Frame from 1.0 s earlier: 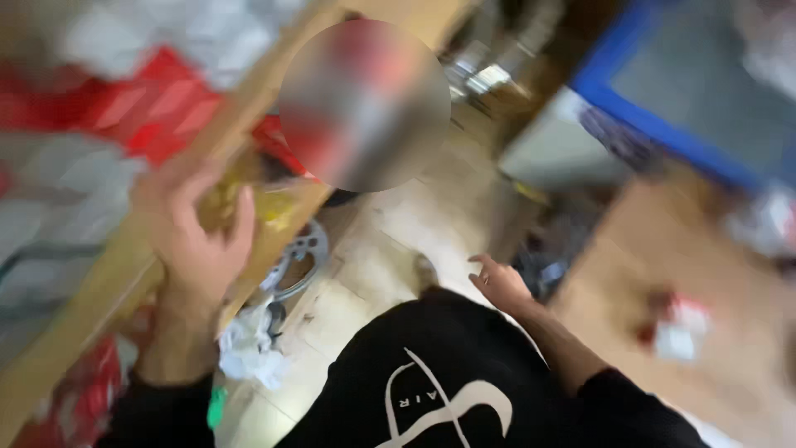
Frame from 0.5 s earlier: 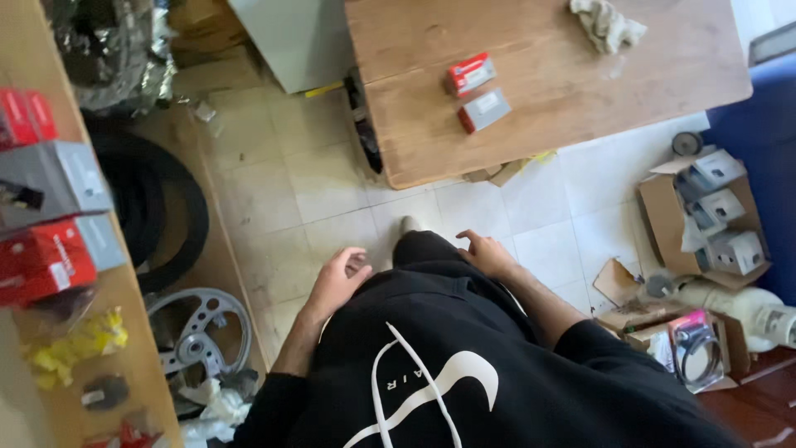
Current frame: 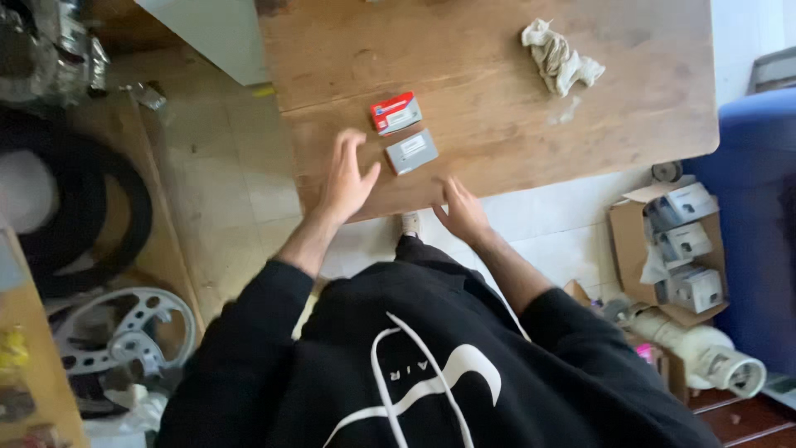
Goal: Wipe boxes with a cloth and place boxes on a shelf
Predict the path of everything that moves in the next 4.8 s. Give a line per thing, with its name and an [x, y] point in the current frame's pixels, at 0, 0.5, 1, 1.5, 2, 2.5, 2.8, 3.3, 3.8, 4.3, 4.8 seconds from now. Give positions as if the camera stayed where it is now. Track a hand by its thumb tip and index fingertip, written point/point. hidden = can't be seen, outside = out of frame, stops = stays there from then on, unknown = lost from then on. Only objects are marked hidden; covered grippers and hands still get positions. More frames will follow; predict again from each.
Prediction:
small red and grey box: [396, 112] [378, 107] [372, 97] [377, 96] [384, 109] [390, 112] [391, 115] [393, 119] [391, 112] [375, 127] [385, 131]
small red and grey box: hidden [403, 117] [399, 117] [386, 138] [416, 116] [431, 110] [448, 90] [407, 124] [400, 125] [397, 127] [393, 130]
grey box with white label: [410, 152] [418, 152] [427, 148] [427, 148] [427, 148] [427, 148] [427, 148] [427, 148] [427, 154] [402, 109] [386, 111]
left hand: [376, 166]/[364, 140] [393, 130]/[371, 104] [380, 116]/[357, 86] [375, 106]/[370, 82] [381, 119]/[372, 104] [392, 134]/[380, 95] [380, 138]/[371, 110] [404, 143]/[387, 103] [395, 139]/[374, 96] [396, 135]/[378, 105] [376, 108]/[386, 116]
right hand: [434, 205]/[435, 183] [432, 168]/[429, 130] [411, 125]/[416, 84] [395, 142]/[391, 103] [430, 120]/[428, 97] [440, 105]/[435, 80] [447, 67]/[451, 52] [405, 115]/[402, 87] [443, 162]/[428, 132] [416, 118]/[404, 78] [395, 99]/[403, 73]

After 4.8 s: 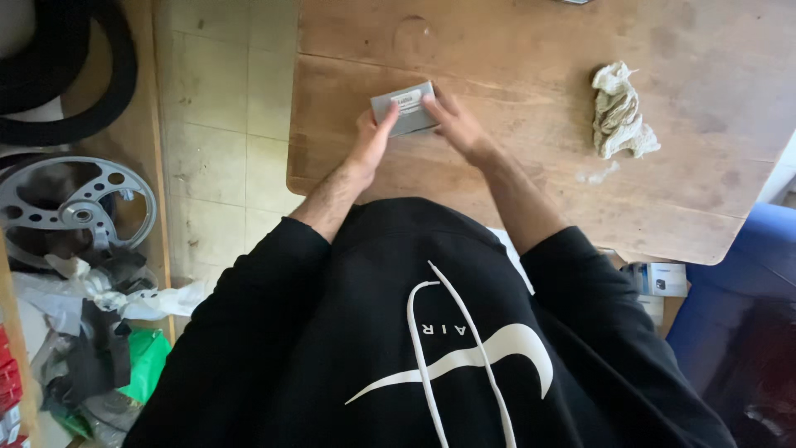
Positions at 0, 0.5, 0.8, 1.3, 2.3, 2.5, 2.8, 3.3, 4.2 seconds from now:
small red and grey box: [397, 126] [405, 137] [336, 181] [224, 261] outside hidden outside hidden hidden
small red and grey box: [408, 126] [402, 129] [328, 178] [209, 259] hidden hidden hidden hidden hidden
grey box with white label: [405, 108] [415, 157] [356, 195] [247, 273] outside outside outside outside hidden
left hand: [395, 104]/[405, 108] [416, 159]/[382, 128] [356, 203]/[328, 176] [258, 288]/[211, 236] outside unknown
right hand: [420, 99]/[442, 67] [421, 152]/[426, 113] [367, 191]/[352, 149] [268, 265]/[239, 233] unknown

